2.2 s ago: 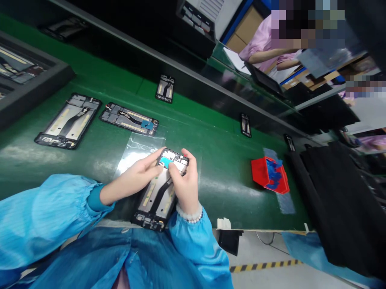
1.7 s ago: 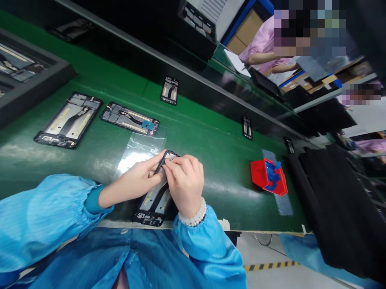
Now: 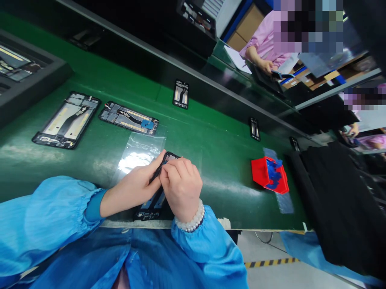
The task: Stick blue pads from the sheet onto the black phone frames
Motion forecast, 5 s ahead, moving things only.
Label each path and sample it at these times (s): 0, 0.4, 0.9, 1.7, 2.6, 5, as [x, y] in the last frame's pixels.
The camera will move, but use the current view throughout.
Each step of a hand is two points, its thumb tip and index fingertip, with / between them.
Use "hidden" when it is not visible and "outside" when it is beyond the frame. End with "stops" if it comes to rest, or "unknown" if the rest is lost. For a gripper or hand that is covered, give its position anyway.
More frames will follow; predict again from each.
black phone frame: [157, 190] [158, 189] [160, 183] [160, 189] [154, 168] outside
black phone frame: [181, 94] [181, 94] [181, 94] [181, 94] [197, 96] hidden
small blue pad: hidden [168, 166] [276, 169] hidden hidden hidden
left hand: [160, 175]/[165, 151] [163, 176]/[167, 152] [166, 170]/[166, 147] [162, 175]/[166, 153] [152, 145]/[146, 129] unknown
right hand: [164, 167]/[162, 172] [173, 167]/[169, 169] [285, 171]/[281, 170] [176, 170]/[165, 167] [191, 106]/[206, 100] unknown

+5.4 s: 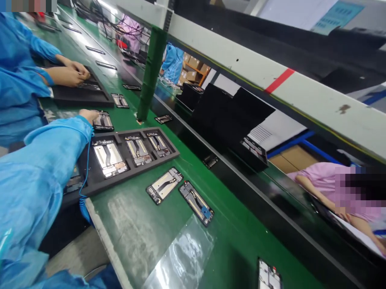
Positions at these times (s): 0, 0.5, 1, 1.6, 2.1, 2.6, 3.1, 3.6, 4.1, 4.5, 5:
black phone frame: [210, 161] [210, 161] [220, 167] [226, 177] [192, 228] [175, 226] [171, 231] stops
small blue pad: [205, 211] [205, 211] [205, 211] [205, 211] [205, 211] [205, 211] [205, 211] [205, 211] [218, 238] [237, 247] outside

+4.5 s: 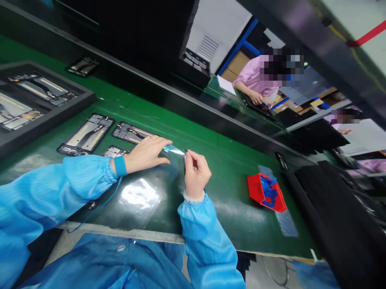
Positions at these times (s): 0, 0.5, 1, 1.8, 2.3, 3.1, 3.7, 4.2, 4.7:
black phone frame: [188, 166] [188, 166] [188, 166] [189, 179] [160, 202] stops
small blue pad: [175, 150] [168, 181] [167, 184] [170, 184] [172, 183] [170, 184] [170, 184] [169, 184] [167, 185]
left hand: [169, 161]/[170, 144] [174, 175]/[171, 182] [167, 181]/[170, 180] [171, 176]/[166, 166] [169, 184]/[171, 170] [169, 185]/[173, 171] [169, 186]/[173, 172] [168, 181]/[170, 178] [166, 183]/[168, 180]
right hand: [186, 158]/[182, 155] [173, 192]/[172, 185] [171, 185]/[168, 195] [181, 194]/[206, 180] [180, 181]/[178, 188] [177, 178]/[176, 188] [176, 178]/[176, 189] [176, 180]/[175, 188] [174, 182]/[173, 187]

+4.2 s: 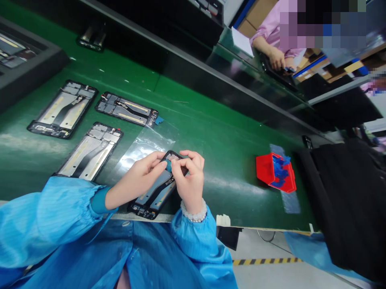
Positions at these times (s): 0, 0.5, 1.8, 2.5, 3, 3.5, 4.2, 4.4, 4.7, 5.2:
black phone frame: [157, 187] [157, 189] [156, 187] [152, 198] [156, 195] [155, 194] [159, 181] [161, 180] [160, 183] [158, 184]
small blue pad: [168, 165] [166, 167] [168, 166] [170, 178] hidden hidden [223, 172] hidden hidden hidden
left hand: [167, 163]/[170, 159] [164, 166]/[166, 162] [162, 163]/[166, 153] [162, 179]/[175, 160] [164, 173]/[170, 155] [163, 174]/[170, 154] [159, 164]/[166, 150] [164, 159]/[166, 150] [166, 158]/[166, 159] [162, 164]/[166, 151]
right hand: [175, 161]/[174, 171] [174, 164]/[172, 170] [168, 171]/[176, 160] [173, 179]/[173, 170] [168, 169]/[165, 170] [167, 167]/[165, 173] [238, 179]/[234, 180] [312, 179]/[310, 175] [288, 166]/[288, 167] [169, 174]/[166, 168]

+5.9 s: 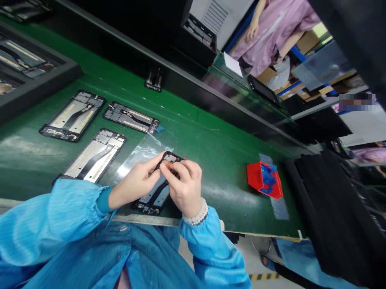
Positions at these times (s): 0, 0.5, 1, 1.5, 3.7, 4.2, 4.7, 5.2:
black phone frame: [159, 185] [165, 176] [215, 145] [251, 123] stops
small blue pad: [160, 128] [160, 128] [160, 128] [160, 128] hidden hidden [179, 203] [184, 198]
left hand: [161, 169]/[166, 153] [163, 164]/[163, 149] [128, 166]/[135, 148] [159, 136]/[164, 121] unknown
right hand: [169, 173]/[160, 167] [180, 174]/[176, 164] unknown

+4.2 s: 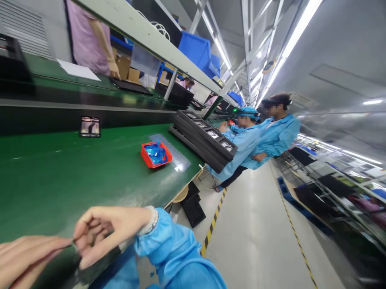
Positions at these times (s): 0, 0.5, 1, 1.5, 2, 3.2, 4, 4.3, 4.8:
black phone frame: outside outside outside outside outside [62, 273] [69, 272] [70, 273] [64, 280]
small blue pad: hidden outside outside [7, 252] outside outside outside outside outside
right hand: [82, 276]/[77, 234] outside outside [10, 248]/[29, 255] outside/[4, 261] [14, 235]/[19, 242] outside/[3, 254] outside/[1, 254] outside

